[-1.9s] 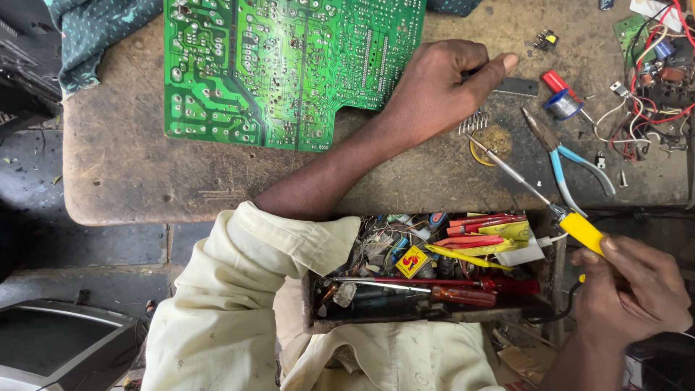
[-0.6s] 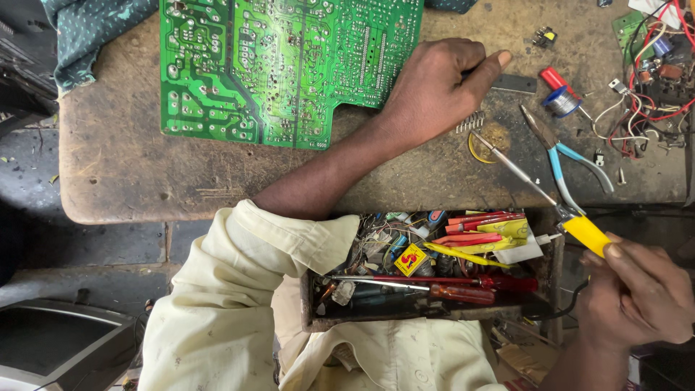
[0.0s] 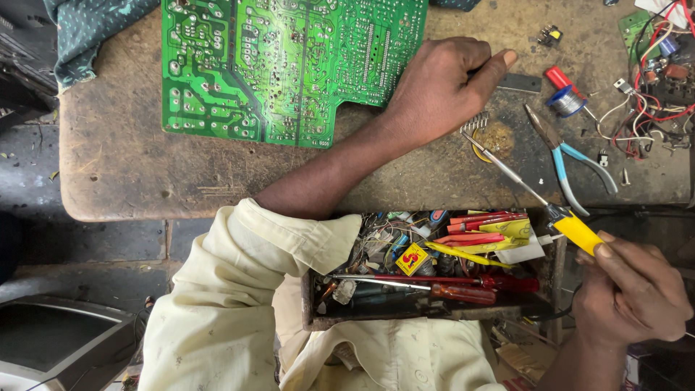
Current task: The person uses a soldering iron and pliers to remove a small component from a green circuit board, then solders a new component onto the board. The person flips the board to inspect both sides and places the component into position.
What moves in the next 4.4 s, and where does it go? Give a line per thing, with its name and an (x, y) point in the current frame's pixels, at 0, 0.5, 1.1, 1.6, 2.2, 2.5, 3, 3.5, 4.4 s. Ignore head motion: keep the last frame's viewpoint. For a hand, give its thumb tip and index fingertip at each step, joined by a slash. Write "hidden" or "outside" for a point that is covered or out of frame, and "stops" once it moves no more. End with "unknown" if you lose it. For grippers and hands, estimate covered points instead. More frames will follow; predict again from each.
yellow-handled soldering iron: (568, 224) (561, 227) (559, 231) (608, 222) (623, 213) (620, 214) (620, 217) (592, 220) (588, 219)
small blue transformer with metal pins: (474, 119) (473, 123) (474, 124) (474, 108) (470, 90) (489, 82) (507, 93) (486, 85) (487, 95)
left hand: (507, 59)/(467, 89) (502, 60)/(467, 93) (501, 60)/(468, 85) (506, 47)/(464, 83) (491, 40)/(491, 76) (507, 79)/(508, 69) (499, 95)/(522, 52) (501, 60)/(526, 46) (511, 67)/(537, 60)
right hand: (599, 246)/(598, 249) (603, 251)/(593, 250) (606, 258)/(589, 253) (637, 262)/(643, 253) (634, 250)/(647, 239) (628, 251)/(641, 242) (629, 255)/(641, 247) (605, 252)/(614, 250) (597, 242)/(606, 245)

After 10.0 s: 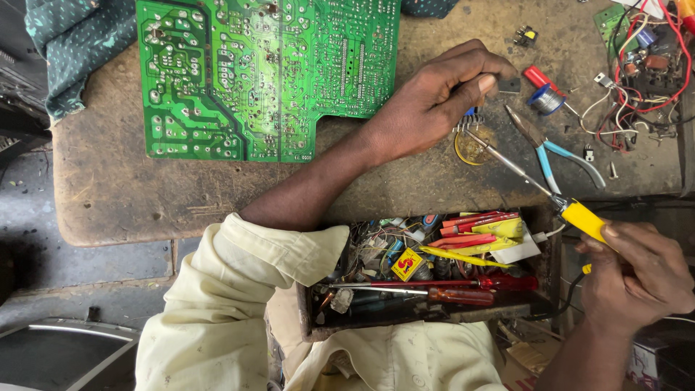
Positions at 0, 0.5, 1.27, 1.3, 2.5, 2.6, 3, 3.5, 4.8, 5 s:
yellow-handled soldering iron: (573, 212) (574, 211) (569, 215) (569, 215) (579, 218) (581, 217) (575, 213) (573, 212) outside (629, 220)
small blue transformer with metal pins: (469, 112) (469, 113) (468, 113) (468, 113) (469, 107) (469, 107) (472, 108) (472, 107) (469, 99) (469, 96)
left hand: (495, 86)/(514, 76) (494, 88)/(514, 77) (493, 88)/(513, 76) (494, 88)/(513, 77) (493, 80)/(512, 65) (492, 82)/(510, 65) (494, 82)/(513, 67) (493, 82)/(514, 66) (488, 73)/(508, 52) (487, 68)/(509, 45)
right hand: (595, 235)/(602, 234) (593, 231)/(603, 230) (596, 235)/(600, 233) (598, 234)/(601, 233) (606, 241)/(611, 240) (610, 241)/(615, 237) (598, 238)/(606, 237) (592, 239)/(598, 235) (680, 284)/(666, 284) (646, 251)/(640, 241)

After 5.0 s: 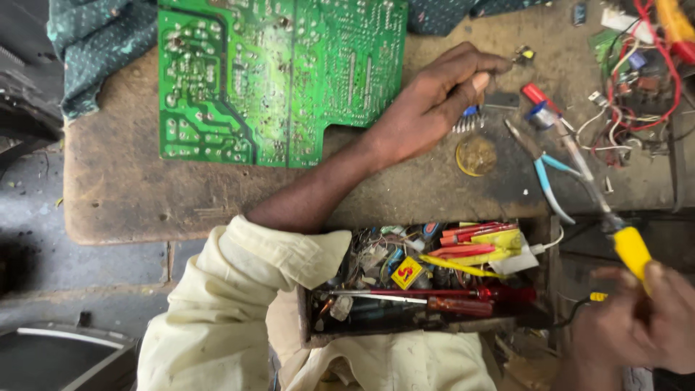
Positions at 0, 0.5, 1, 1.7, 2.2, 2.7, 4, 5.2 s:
yellow-handled soldering iron: (623, 236) (567, 226) (562, 221) (561, 216) (565, 222) (611, 226) (559, 218) (560, 216)
small blue transformer with metal pins: (470, 112) (474, 114) (474, 116) (473, 119) (474, 125) (471, 115) (474, 119) (476, 125)
left hand: (488, 86)/(509, 65) (491, 88)/(512, 68) (493, 92)/(516, 73) (493, 97)/(517, 79) (494, 102)/(519, 86) (490, 89)/(512, 69) (493, 96)/(517, 69) (497, 105)/(524, 83)
right hand: (640, 266)/(634, 256) (584, 255)/(592, 248) (580, 243)/(585, 242) (575, 234)/(585, 233) (587, 235)/(591, 236) (627, 266)/(631, 259) (575, 236)/(580, 235) (572, 239)/(578, 233)

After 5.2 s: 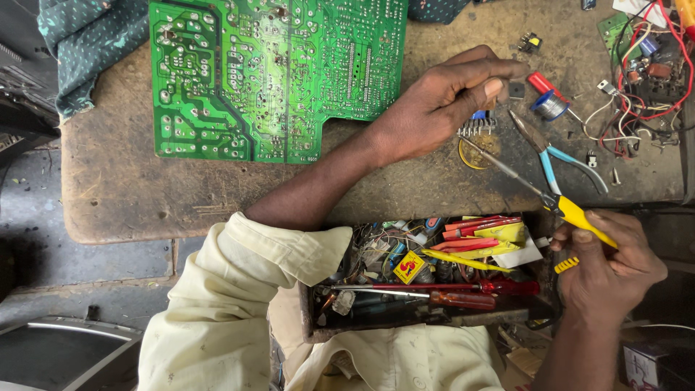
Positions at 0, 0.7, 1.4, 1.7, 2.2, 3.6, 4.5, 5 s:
yellow-handled soldering iron: (565, 207) (574, 216) (601, 222) (581, 219) (577, 217) (579, 219) (576, 217) (574, 221)
small blue transformer with metal pins: (479, 115) (477, 119) (472, 106) (472, 109) (473, 114) (472, 120) (471, 126) (469, 128)
left hand: (501, 94)/(529, 70) (499, 96)/(527, 75) (491, 77)/(519, 56) (492, 84)/(517, 65) (496, 89)/(521, 67) (496, 95)/(519, 76) (495, 101)/(516, 84) (495, 102)/(516, 86)
right hand: (577, 230)/(583, 225) (594, 234)/(598, 232) (618, 255)/(622, 246) (602, 248)/(607, 242) (595, 241)/(602, 237) (610, 241)/(614, 236) (616, 242)/(611, 236) (625, 240)/(612, 242)

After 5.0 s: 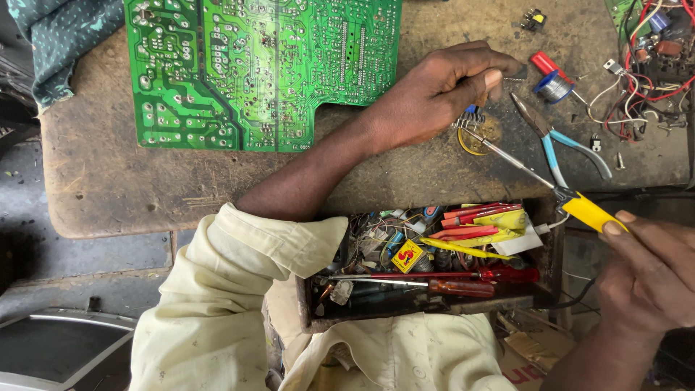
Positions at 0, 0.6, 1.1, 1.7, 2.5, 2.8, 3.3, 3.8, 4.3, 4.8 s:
yellow-handled soldering iron: (577, 206) (572, 209) (570, 212) (652, 209) outside outside outside outside stops
small blue transformer with metal pins: (470, 111) (471, 112) (470, 117) (471, 112) (467, 102) (453, 99) (455, 79) (472, 77) (457, 64) (456, 59)
pliers with light blue handles: (546, 131) (546, 131) (546, 131) (546, 131) (546, 131) (546, 131) (546, 131) (546, 131) (547, 133) (607, 131)
left hand: (498, 82)/(520, 66) (498, 84)/(519, 68) (499, 91)/(522, 74) (498, 87)/(524, 72) (491, 71)/(516, 57) (474, 69)/(494, 60) (466, 50)/(481, 47) (470, 45)/(484, 42) outside/(474, 68) (429, 0)/(479, 63)
right hand: (628, 225)/(615, 228) (628, 228)/(606, 230) (616, 235)/(615, 229) (667, 253)/(671, 239) outside outside outside (596, 193)/(641, 162) (550, 157)/(568, 133) (601, 153)/(610, 145)

